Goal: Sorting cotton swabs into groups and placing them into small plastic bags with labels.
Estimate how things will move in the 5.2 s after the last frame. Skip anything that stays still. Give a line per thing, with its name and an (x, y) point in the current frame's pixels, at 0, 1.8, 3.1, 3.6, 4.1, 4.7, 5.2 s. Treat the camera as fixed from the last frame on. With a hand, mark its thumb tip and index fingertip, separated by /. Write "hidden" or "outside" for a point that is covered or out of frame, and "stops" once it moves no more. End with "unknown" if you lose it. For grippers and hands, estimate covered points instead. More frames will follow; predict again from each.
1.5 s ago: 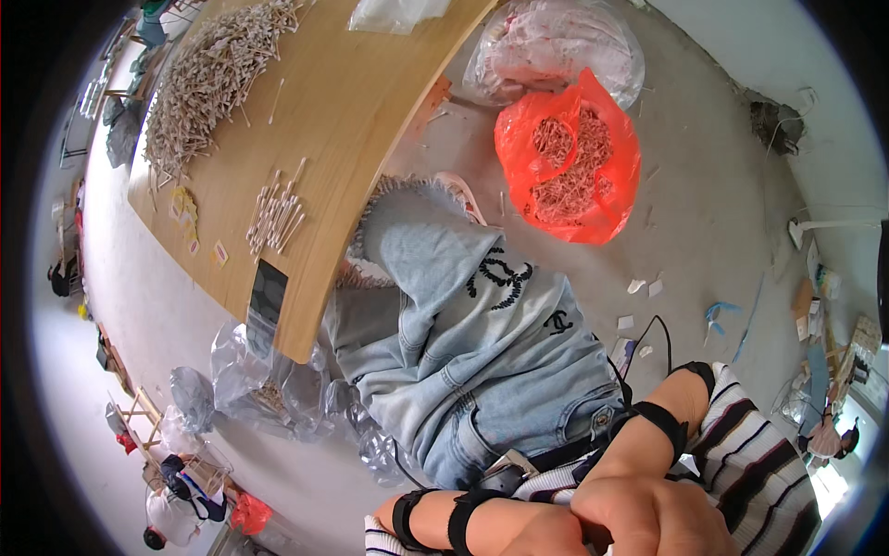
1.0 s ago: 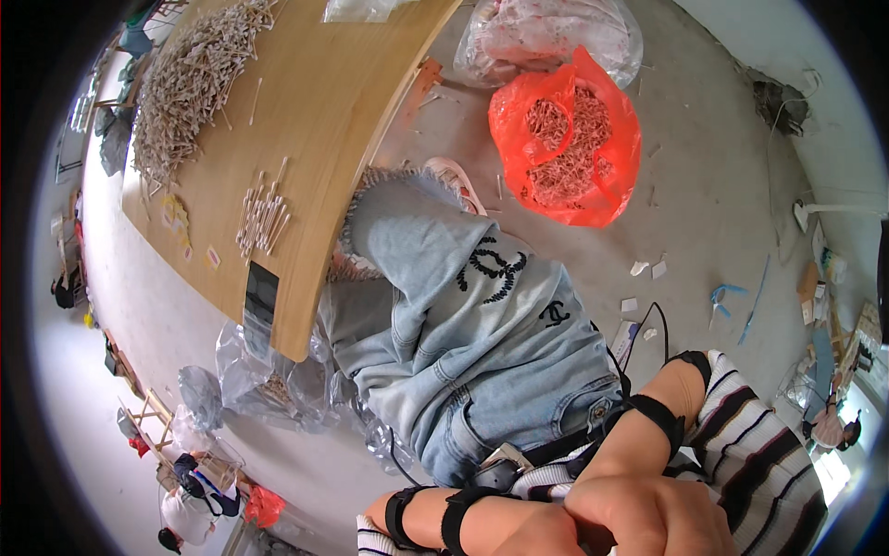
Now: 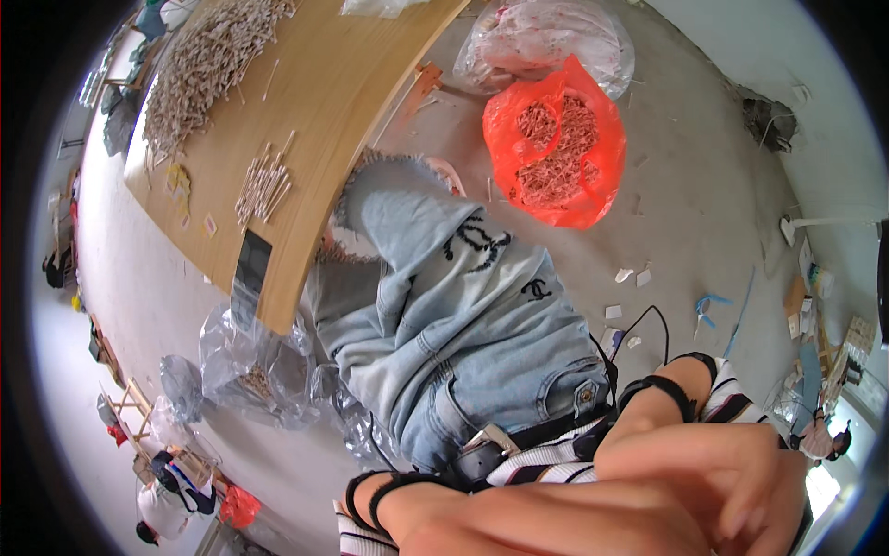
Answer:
white tissue: hidden hidden (391, 346) (415, 293) (386, 272) (311, 544) outside
right hand: outside outside (523, 410)/(546, 339) (462, 335)/(464, 296) (416, 231)/(416, 233) outside unknown

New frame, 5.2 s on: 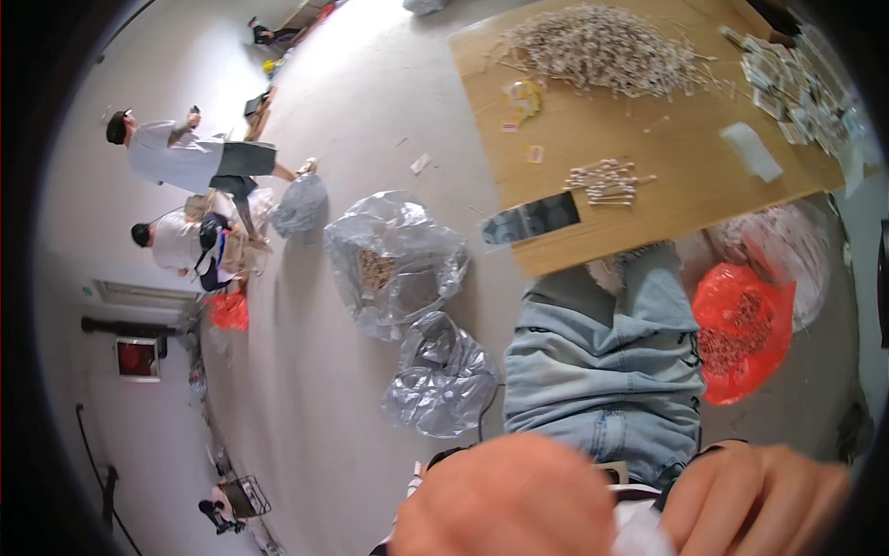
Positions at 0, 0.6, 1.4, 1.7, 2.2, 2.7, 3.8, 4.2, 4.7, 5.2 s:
white tissue: (640, 534) (657, 525) (678, 514) (677, 291) (681, 277) (668, 264) outside (778, 539) (757, 524) (833, 438)
left hand: outside outside outside (614, 276)/(596, 265) (635, 259)/(628, 250) (637, 283)/(595, 252) outside outside outside (775, 526)/(773, 498)

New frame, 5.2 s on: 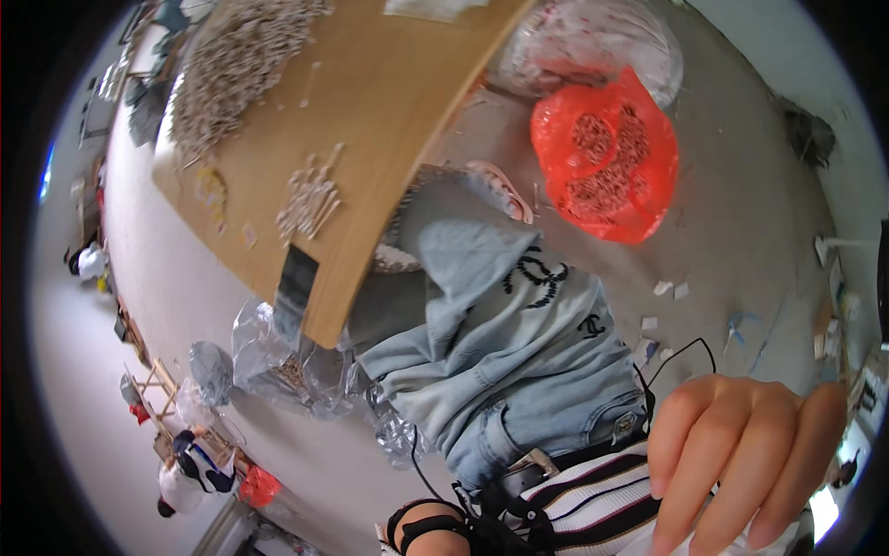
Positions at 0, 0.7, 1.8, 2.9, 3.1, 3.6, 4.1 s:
white tissue: (736, 543) (622, 217) hidden (531, 190) (547, 200) (619, 204) (658, 188)
red plastic bag of swabs: (606, 158) (606, 158) (606, 158) (617, 146) (618, 141) (602, 163) (605, 170)
left hand: outside (550, 250)/(496, 230) (472, 262)/(447, 234) (452, 274)/(447, 254) (452, 273)/(446, 251) (464, 276)/(470, 259) (437, 261)/(441, 247)
right hand: (780, 495)/(759, 510) (655, 240)/(662, 212) (805, 423)/(768, 433) (493, 175)/(489, 144) (548, 200)/(546, 164) (615, 197)/(617, 196) (657, 174)/(657, 172)

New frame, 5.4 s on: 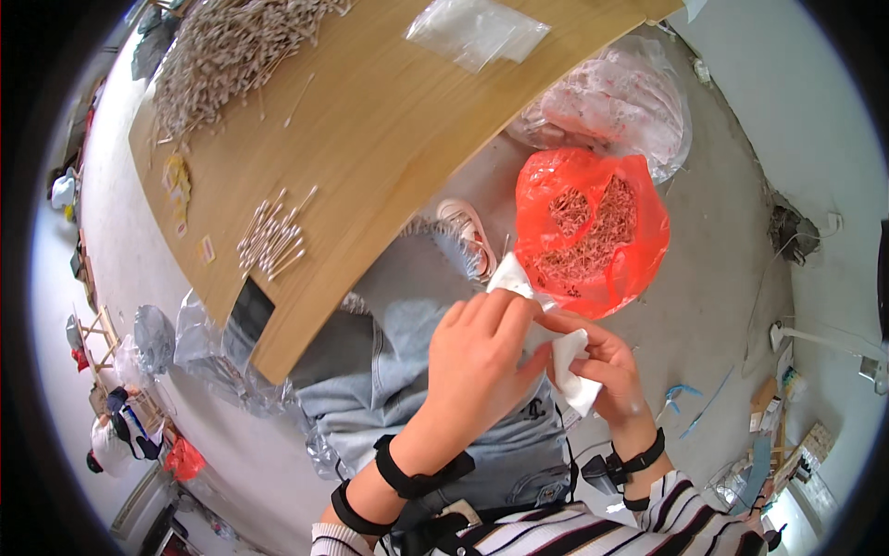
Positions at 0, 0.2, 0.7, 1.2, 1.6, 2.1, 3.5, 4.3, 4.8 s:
white tissue: (563, 354) (536, 380) (479, 369) (458, 382) (452, 392) (477, 405) (464, 375) (469, 390) (488, 404)
left hand: (540, 344)/(532, 319) (497, 349)/(494, 335) (435, 381)/(442, 377) (448, 393)/(446, 397) (453, 411)/(453, 412) (453, 393)/(444, 390) (478, 416)/(472, 406) (453, 384)/(438, 369) (468, 399)/(463, 380)
right hand: (575, 369)/(548, 317) (540, 388)/(511, 329) (511, 370)/(515, 372) (462, 425)/(457, 394) (468, 412)/(465, 391) (476, 444)/(490, 418) (482, 404)/(488, 387) (492, 399)/(492, 394) (506, 392)/(500, 387)

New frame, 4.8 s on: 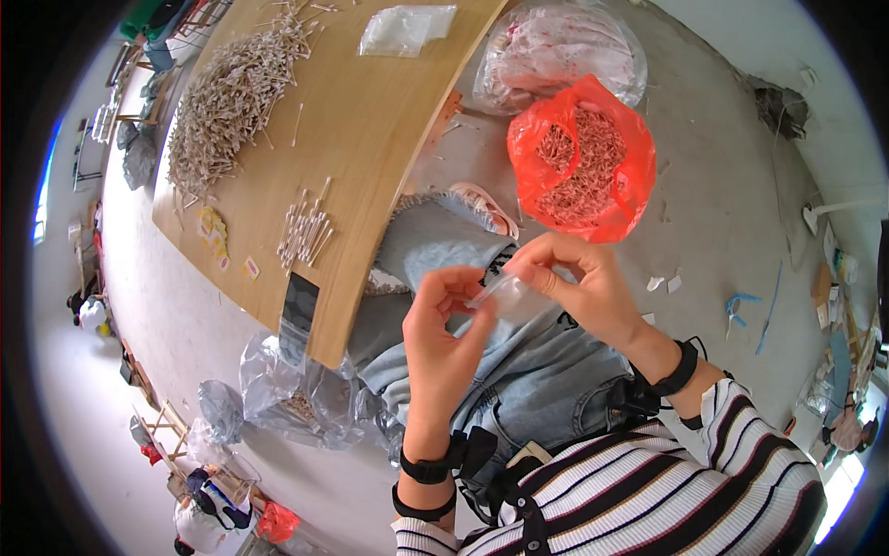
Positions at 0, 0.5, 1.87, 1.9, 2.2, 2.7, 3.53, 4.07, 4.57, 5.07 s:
white tissue: (511, 295) (552, 258) hidden hidden hidden hidden hidden hidden hidden hidden
small bunch of cotton swabs: (306, 234) (306, 234) (306, 234) (306, 234) (303, 238) (316, 233) (316, 235) (325, 239) (318, 247) (318, 247)
left hand: (494, 298)/(482, 279) (544, 278)/(537, 271) (304, 266)/(276, 264) (305, 264)/(278, 263) (282, 267)/(271, 257) (311, 275)/(277, 267) (365, 245)/(296, 238) (371, 245)/(302, 238) (327, 262)/(291, 259) (281, 299)/(279, 279)
right hand: (521, 274)/(516, 274) (565, 259)/(567, 252) (372, 173)/(344, 171) (355, 177)/(328, 174) (334, 201)/(317, 188) (359, 200)/(343, 197) (360, 229)/(346, 226) (348, 214)/(332, 200) (331, 193)/(330, 181) (314, 182)/(314, 186)

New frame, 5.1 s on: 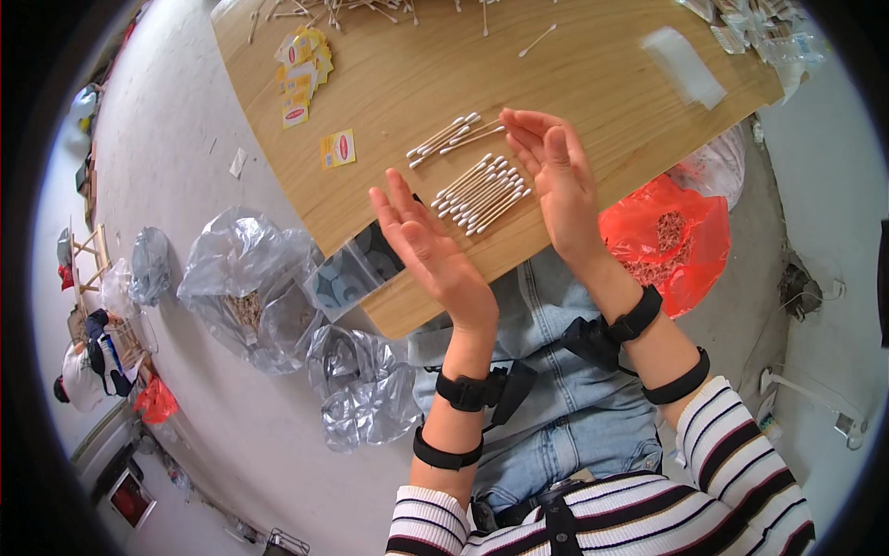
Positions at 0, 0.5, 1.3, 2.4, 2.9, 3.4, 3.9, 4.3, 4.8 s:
small bunch of cotton swabs: (481, 193) (479, 200) (468, 199) (472, 197) (486, 187) (487, 187) (498, 201) (498, 202) (497, 195)
left hand: (398, 229)/(374, 186) (399, 218)/(382, 172) (561, 237)/(518, 183) (574, 235)/(521, 180) (575, 234)/(525, 181) (576, 237)/(525, 175) (551, 236)/(464, 165) (544, 254)/(463, 180) unknown
right hand: (554, 128)/(511, 117) (530, 129)/(484, 129) (463, 172)/(464, 170) (459, 180)/(469, 179) (464, 155)/(471, 151) (474, 149)/(480, 147) (696, 219)/(693, 213) (556, 205)/(547, 178) (548, 205)/(539, 209)

